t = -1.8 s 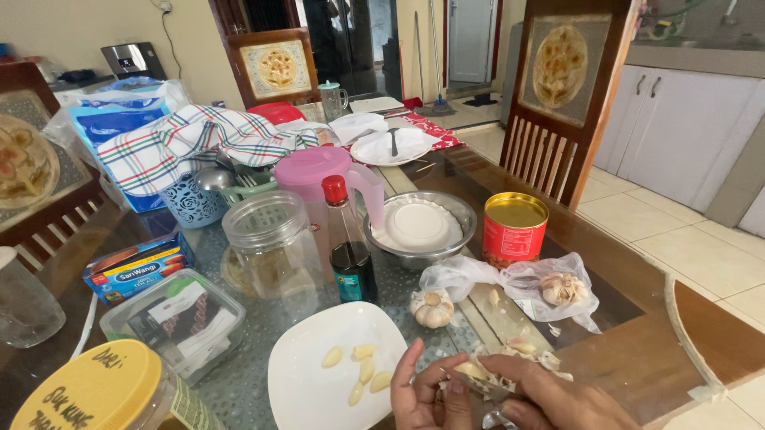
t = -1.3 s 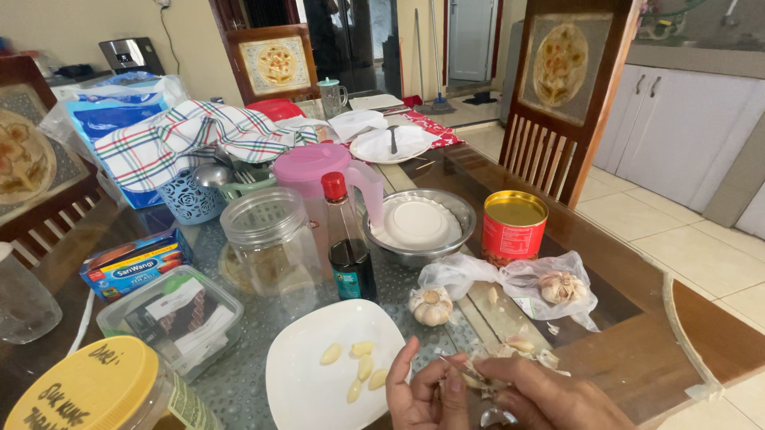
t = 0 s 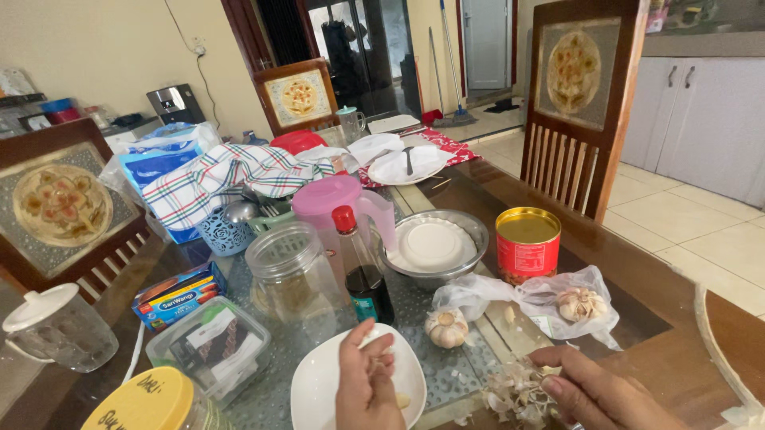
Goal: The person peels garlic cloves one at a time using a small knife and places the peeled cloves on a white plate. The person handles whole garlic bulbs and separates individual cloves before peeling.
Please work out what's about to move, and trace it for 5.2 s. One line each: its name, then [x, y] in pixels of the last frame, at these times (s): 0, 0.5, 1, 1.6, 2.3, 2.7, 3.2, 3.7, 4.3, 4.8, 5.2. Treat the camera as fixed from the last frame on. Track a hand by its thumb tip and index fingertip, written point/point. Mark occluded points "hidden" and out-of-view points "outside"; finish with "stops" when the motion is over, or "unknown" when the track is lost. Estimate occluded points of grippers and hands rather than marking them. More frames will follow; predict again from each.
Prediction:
small knife: hidden [514, 336] [497, 323] [493, 358] [485, 374] [491, 354] [501, 366] [492, 357] [495, 350] [503, 356] [496, 360]
pale yellow garlic clove: [398, 381] [362, 383] stops
garlic clove: hidden [487, 367] [490, 356] [476, 360] [474, 356] [486, 368] [492, 372] [496, 374] [477, 365] [484, 370] [477, 369]
left hand: [375, 360]/[365, 320] [475, 355]/[462, 329] [478, 358]/[478, 329] [477, 367]/[474, 352] [473, 367]/[478, 344] [476, 367]/[486, 349] [482, 367]/[493, 360] [486, 370]/[497, 363] [463, 361]/[474, 347] [469, 363]/[477, 352] [463, 361]/[477, 354]
right hand: [553, 381]/[541, 360] [510, 399]/[513, 360] [505, 374]/[496, 342] [513, 378]/[509, 358] [508, 400]/[497, 357] [528, 390]/[506, 348] [525, 391]/[514, 340] [526, 390]/[510, 357] [525, 381]/[514, 351] [522, 378]/[516, 344] [509, 372]/[506, 350]

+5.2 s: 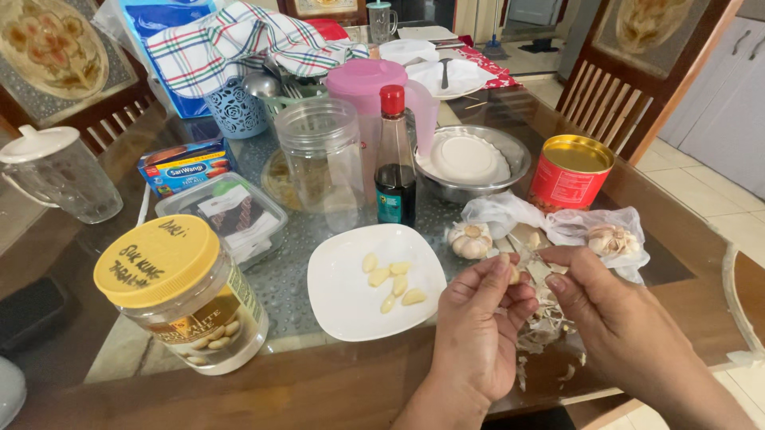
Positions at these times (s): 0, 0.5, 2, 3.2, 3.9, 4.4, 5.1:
small knife: [534, 268] [543, 265] [519, 270] [522, 270] [505, 283] [521, 284] [500, 292]
garlic clove: [512, 274] [502, 278] [494, 279] [499, 284] [495, 272] [494, 283] [493, 273]
left hand: [500, 263]/[513, 260] [491, 278]/[497, 276] [481, 272]/[494, 272] [483, 277]/[500, 272] [487, 277]/[501, 269] [483, 273]/[502, 272] [489, 268]/[500, 261]
right hand: [548, 279]/[544, 261] [556, 290]/[559, 266] [538, 292]/[534, 250] [549, 306]/[545, 273] [533, 314]/[532, 278] [545, 314]/[538, 277] [520, 315]/[520, 274]

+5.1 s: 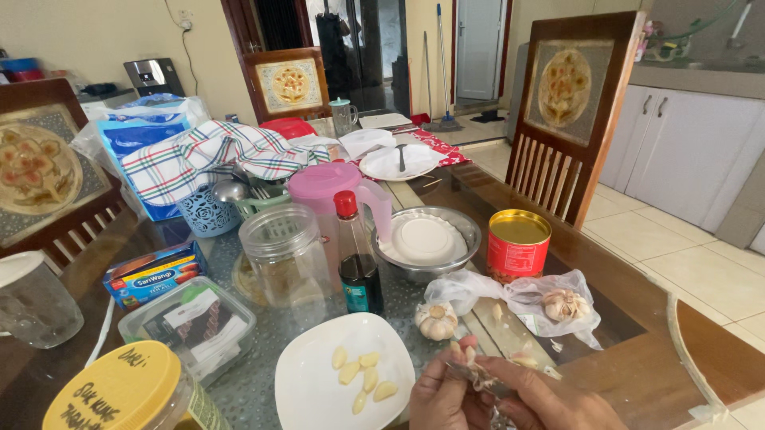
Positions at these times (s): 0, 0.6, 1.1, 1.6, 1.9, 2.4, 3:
small knife: [475, 376] [480, 380] [476, 353] [484, 381] [484, 380] [484, 365] [487, 380]
garlic clove: [466, 356] [471, 361] [479, 371] [475, 360] [477, 359] [477, 367] [482, 364]
left hand: [461, 352]/[471, 342] [455, 353]/[466, 356] [460, 354]/[471, 359] [461, 358]/[474, 345] [462, 361]/[475, 345] [461, 356]/[475, 345] [470, 360]/[473, 353]
right hand: [499, 399]/[490, 355] [504, 404]/[495, 354] [516, 391]/[501, 354] [507, 400]/[500, 353] [507, 400]/[498, 353] [519, 397]/[504, 358] [520, 403]/[505, 347]

